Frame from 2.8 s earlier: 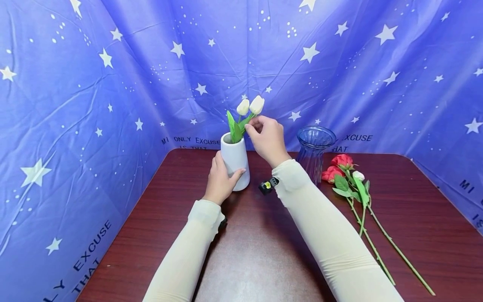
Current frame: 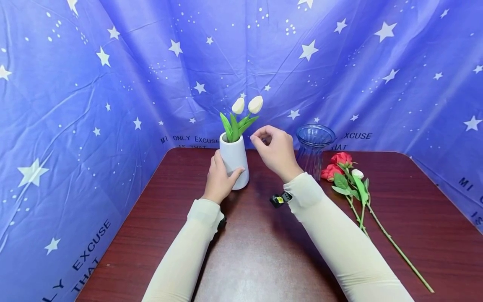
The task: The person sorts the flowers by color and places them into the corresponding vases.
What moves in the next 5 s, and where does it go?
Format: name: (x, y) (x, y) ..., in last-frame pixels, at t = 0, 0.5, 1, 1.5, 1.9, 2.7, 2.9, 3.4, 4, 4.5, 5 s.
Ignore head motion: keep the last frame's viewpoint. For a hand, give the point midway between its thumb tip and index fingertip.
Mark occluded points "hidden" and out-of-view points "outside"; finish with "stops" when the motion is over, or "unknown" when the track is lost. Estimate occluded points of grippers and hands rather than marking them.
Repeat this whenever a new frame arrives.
right hand: (259, 137) (263, 142) (272, 150) (279, 153) (296, 154) (323, 154) (330, 155) (346, 157) (361, 171) (370, 182) (375, 190)

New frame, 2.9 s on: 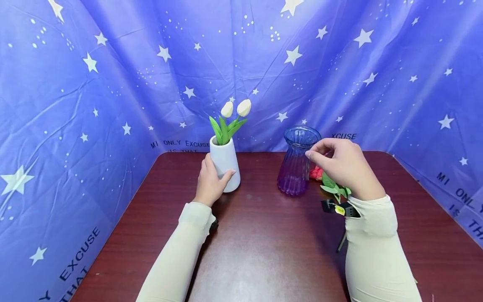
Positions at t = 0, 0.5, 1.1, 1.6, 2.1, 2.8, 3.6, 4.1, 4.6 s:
right hand: (315, 154) (332, 156) (347, 169) (356, 179) (360, 187) (361, 192) (362, 185) stops

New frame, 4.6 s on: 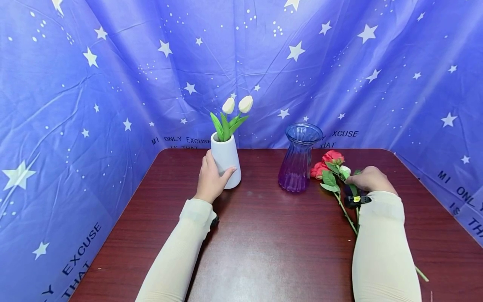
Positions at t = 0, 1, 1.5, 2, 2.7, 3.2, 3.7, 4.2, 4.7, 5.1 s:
white tulip: (355, 192) (355, 186) (352, 183) (353, 178) (355, 172) (354, 167) (352, 161) (346, 155) (336, 151) (326, 148)
right hand: (361, 183) (357, 170) (354, 166) (357, 161) (363, 149) (362, 144) (365, 139) (361, 136) (353, 134) (342, 134)

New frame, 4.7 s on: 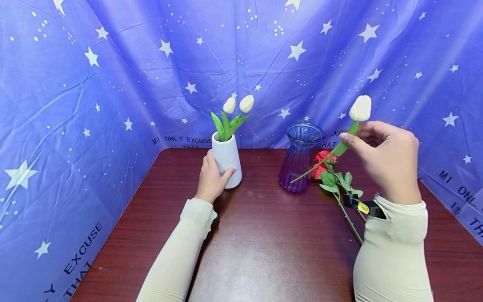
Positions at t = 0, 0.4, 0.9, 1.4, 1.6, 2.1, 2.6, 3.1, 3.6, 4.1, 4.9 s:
white tulip: (337, 151) (327, 147) (321, 142) (312, 134) (309, 129) (306, 119) (302, 109) (290, 105) (277, 105) (265, 110) (253, 115)
right hand: (354, 134) (344, 134) (339, 131) (332, 124) (329, 120) (324, 110) (320, 100) (307, 97) (294, 98) (282, 104) (267, 108)

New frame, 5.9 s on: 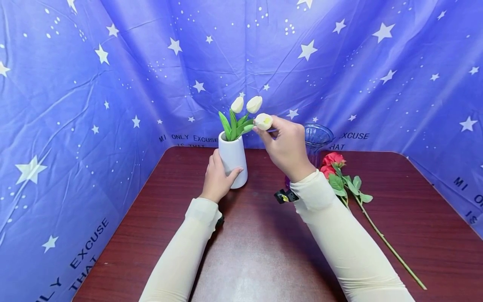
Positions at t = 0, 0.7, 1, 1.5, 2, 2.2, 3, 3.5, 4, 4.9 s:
white tulip: (249, 128) (244, 131) (243, 133) (240, 132) (238, 127) (236, 127) (239, 127) stops
right hand: (262, 126) (255, 129) (252, 130) (247, 130) (246, 124) (246, 124) (247, 129) (248, 133) (250, 142) (271, 154)

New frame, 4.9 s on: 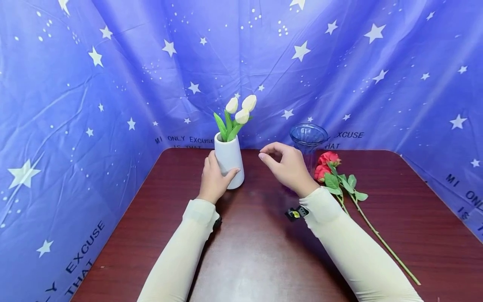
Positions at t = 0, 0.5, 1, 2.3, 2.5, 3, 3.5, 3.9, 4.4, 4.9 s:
left hand: (234, 159) (234, 161) (235, 163) (255, 178) (264, 167) (287, 150) (299, 145) (304, 148) stops
right hand: (267, 154) (281, 162) (301, 161) (335, 158) (336, 160) (339, 169) (339, 179) (340, 184) (345, 194) (346, 198)

